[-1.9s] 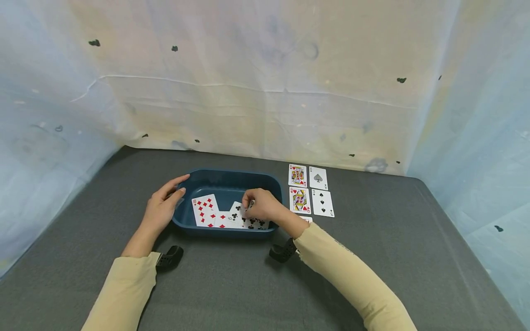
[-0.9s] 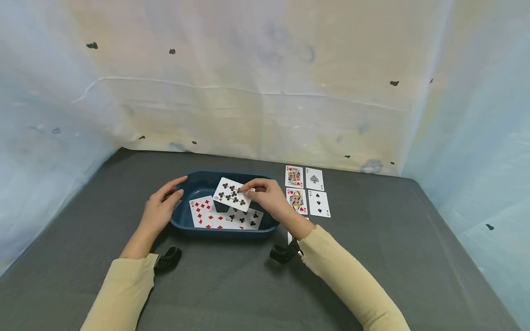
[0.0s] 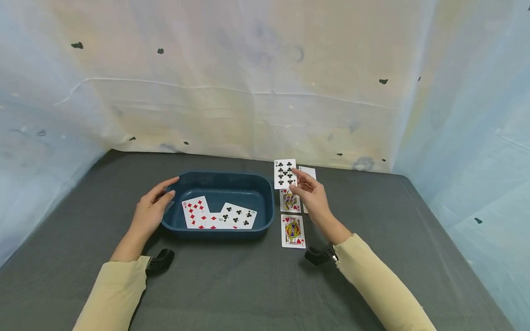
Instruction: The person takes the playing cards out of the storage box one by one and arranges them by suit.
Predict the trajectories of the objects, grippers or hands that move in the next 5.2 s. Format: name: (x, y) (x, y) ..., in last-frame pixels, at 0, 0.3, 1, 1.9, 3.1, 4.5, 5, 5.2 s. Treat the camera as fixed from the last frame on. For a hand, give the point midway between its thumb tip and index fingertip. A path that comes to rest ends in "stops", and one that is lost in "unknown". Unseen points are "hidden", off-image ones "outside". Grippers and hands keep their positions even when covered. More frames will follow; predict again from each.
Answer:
ten of clubs card: (285, 174) (310, 175) (327, 179) stops
six of clubs card: (238, 217) (238, 217) (238, 217) (238, 217) (238, 217) (233, 217) (232, 216) (229, 210)
right hand: (288, 178) (312, 178) (334, 182) (330, 175) (254, 175) (227, 213) (226, 205) (226, 194)

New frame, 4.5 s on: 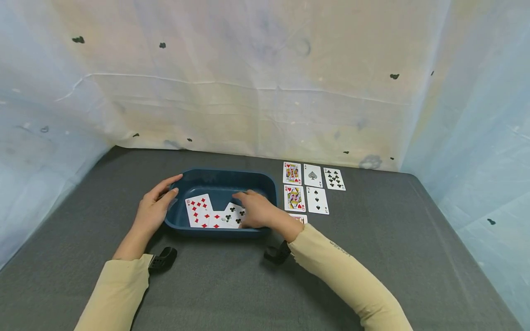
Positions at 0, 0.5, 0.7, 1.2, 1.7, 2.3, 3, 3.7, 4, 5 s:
six of clubs card: (236, 216) (235, 215) (233, 208) (232, 196) (244, 187) (297, 185) (336, 192) (341, 202) stops
right hand: (231, 212) (229, 203) (230, 193) (233, 180) (249, 173) (301, 176) (338, 190) (342, 202) (340, 205) (290, 182)

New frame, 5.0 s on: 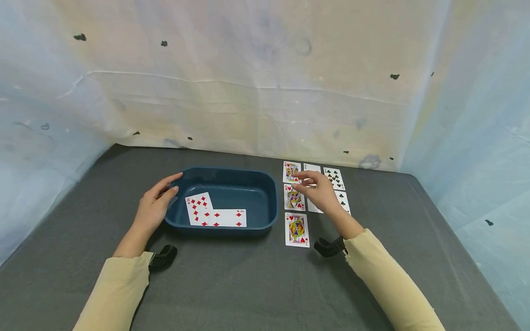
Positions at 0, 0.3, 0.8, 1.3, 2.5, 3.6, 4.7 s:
four of diamonds card: (229, 218) (229, 218) (229, 218) (224, 217) (232, 202) (308, 174) (355, 178)
right hand: (290, 181) (267, 180) (229, 192) (218, 213) (234, 191) (309, 173) (360, 176)

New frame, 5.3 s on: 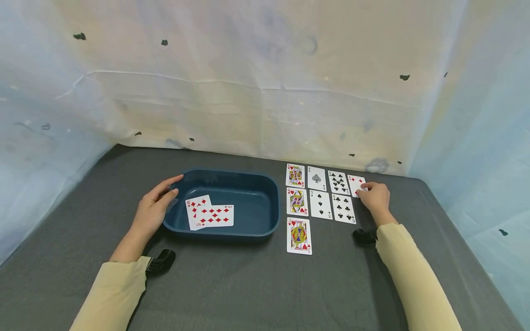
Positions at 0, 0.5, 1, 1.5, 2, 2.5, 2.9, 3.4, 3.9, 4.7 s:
ten of diamonds card: (215, 216) (215, 216) (215, 216) (215, 216) (215, 216) (215, 216) (213, 217) (215, 216) (216, 206) (254, 182)
right hand: (359, 189) (336, 180) (300, 184) (267, 185) (223, 190) (202, 207) (207, 217) (213, 215) (212, 198) (254, 174)

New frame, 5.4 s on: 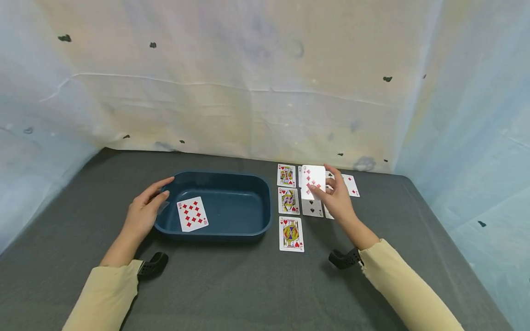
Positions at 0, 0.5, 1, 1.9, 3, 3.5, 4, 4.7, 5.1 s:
ten of diamonds card: (313, 182) (347, 190) (363, 203) (355, 211) stops
right hand: (314, 176) (348, 184) (363, 196) (356, 206) (320, 179) (289, 180) (250, 177) (202, 180) (193, 191)

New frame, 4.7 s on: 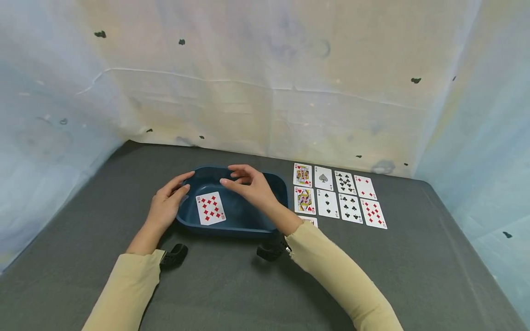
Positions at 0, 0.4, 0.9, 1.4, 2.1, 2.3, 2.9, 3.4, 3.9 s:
nine of diamonds card: (211, 208) (211, 208) (210, 208) (211, 208) (213, 212) (214, 212) (218, 212) (213, 210) (237, 191)
right hand: (222, 176) (213, 186) (208, 204) (211, 207) (212, 211) (212, 213) (217, 212) (209, 206) (235, 183)

